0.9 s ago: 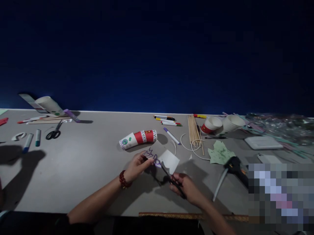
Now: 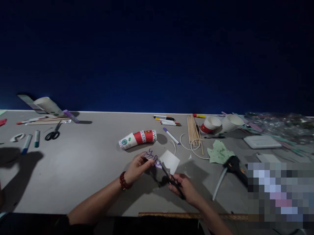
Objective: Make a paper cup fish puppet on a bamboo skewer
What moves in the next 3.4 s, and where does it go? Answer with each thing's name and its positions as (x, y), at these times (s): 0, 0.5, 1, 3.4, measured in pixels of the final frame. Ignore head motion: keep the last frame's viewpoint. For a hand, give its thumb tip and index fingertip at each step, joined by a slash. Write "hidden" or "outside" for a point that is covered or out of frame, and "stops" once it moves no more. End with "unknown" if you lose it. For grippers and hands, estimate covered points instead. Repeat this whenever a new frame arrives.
white cup paper with purple drawings: (163, 159) (163, 161) (163, 161) (160, 153)
right hand: (165, 187)/(173, 186) (164, 187)/(170, 188) (164, 187)/(171, 187) (163, 179)/(167, 183)

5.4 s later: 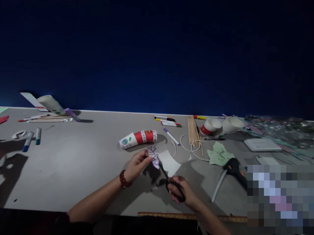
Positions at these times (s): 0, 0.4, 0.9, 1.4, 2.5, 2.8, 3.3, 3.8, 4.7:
black-handled scissors: (168, 180) (168, 192) (179, 176) (177, 175) (176, 176) (176, 176) (175, 175) (175, 175) (172, 177)
right hand: (167, 183)/(171, 188) (166, 207)/(177, 202) (177, 188)/(189, 185) (176, 188)/(187, 184) (172, 186)/(183, 183) (172, 188)/(182, 183) (171, 185)/(182, 180) (171, 187)/(181, 181) (165, 186)/(175, 186)

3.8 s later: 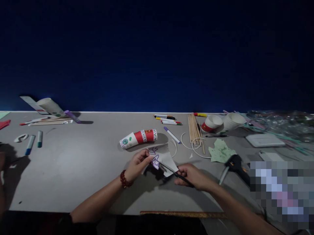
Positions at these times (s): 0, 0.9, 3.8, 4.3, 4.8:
black-handled scissors: (176, 174) (173, 176) (164, 174) hidden hidden
white cup paper with purple drawings: (162, 159) (164, 158) (162, 152) (161, 151) (163, 155)
right hand: (172, 186)/(182, 180) (167, 185)/(176, 184) (160, 176)/(163, 178) unknown

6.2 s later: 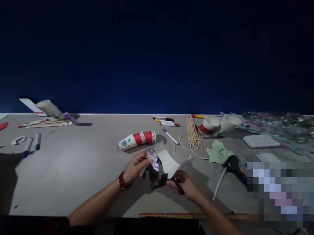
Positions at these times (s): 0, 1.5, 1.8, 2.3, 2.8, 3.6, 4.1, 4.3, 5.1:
black-handled scissors: (174, 181) (175, 182) (171, 182) (161, 177) (161, 176) (161, 174) stops
white cup paper with purple drawings: (162, 159) (162, 162) (156, 150) (155, 149) (156, 149) (155, 149) stops
right hand: (163, 183)/(173, 185) (166, 185)/(174, 184) (165, 192)/(175, 191) (154, 182)/(162, 186) (154, 180)/(162, 184) (154, 178)/(163, 184) stops

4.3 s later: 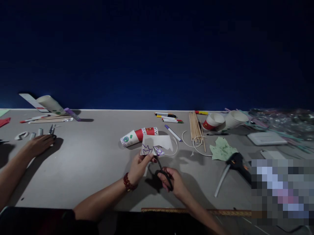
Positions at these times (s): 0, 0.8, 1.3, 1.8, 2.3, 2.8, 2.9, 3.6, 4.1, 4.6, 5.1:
black-handled scissors: (162, 170) (162, 170) (162, 170) (166, 173) (182, 166) (168, 157) (172, 155) (179, 143) (177, 139) (183, 155) (170, 158)
white cup paper with purple drawings: (156, 144) (155, 144) (156, 143) (158, 146) (151, 141) (137, 136) (137, 135) (151, 142) (150, 141) (157, 146) (158, 149)
small purple-outlined paper fin cutout: hidden hidden hidden hidden (166, 158) (170, 153) (170, 152) (175, 146) (170, 146) hidden hidden
left hand: (153, 153)/(154, 153) (153, 153)/(155, 155) (153, 153)/(155, 155) (155, 155)/(157, 155) (150, 151)/(152, 153) (140, 145)/(141, 146) (140, 146)/(141, 146) (150, 151)/(151, 154) (150, 151)/(150, 153) (157, 155)/(158, 161) (160, 161)/(161, 158)
right hand: (155, 172)/(163, 180) (155, 172)/(164, 180) (154, 172)/(164, 181) (159, 177)/(168, 184) (175, 167)/(180, 162) (171, 163)/(170, 157) (173, 158)/(173, 155) (174, 145)/(179, 142) (171, 142)/(177, 140) (171, 157)/(175, 154) (161, 160)/(168, 156)

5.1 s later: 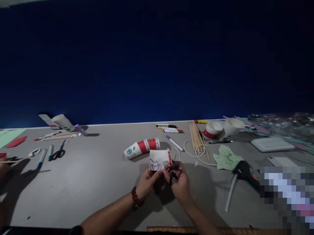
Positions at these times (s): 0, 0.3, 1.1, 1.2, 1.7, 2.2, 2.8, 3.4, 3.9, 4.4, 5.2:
black-handled scissors: (172, 168) (173, 164) (164, 182) (162, 180) (163, 180) (165, 180) (166, 181) (169, 184) (168, 186) (170, 186) hidden
white cup paper with purple drawings: (159, 159) (157, 160) (149, 159) (149, 158) (150, 158) (151, 158) (152, 158) (159, 159) (164, 164) (167, 169) (167, 169)
left hand: (162, 171)/(163, 169) (158, 166)/(158, 163) (152, 162)/(153, 161) (152, 163)/(153, 161) (152, 163)/(153, 161) (153, 163)/(154, 161) (154, 163)/(154, 162) (158, 164)/(156, 165) (156, 163)/(155, 163) (157, 165)/(156, 165) (157, 165)/(154, 168)
right hand: (163, 170)/(170, 166) (165, 168)/(170, 163) (156, 183)/(163, 189) (156, 182)/(163, 189) (156, 181)/(163, 190) (158, 183)/(166, 192) (159, 183)/(168, 192) (162, 187)/(170, 197) (160, 189)/(169, 196) (162, 190)/(169, 196) unknown

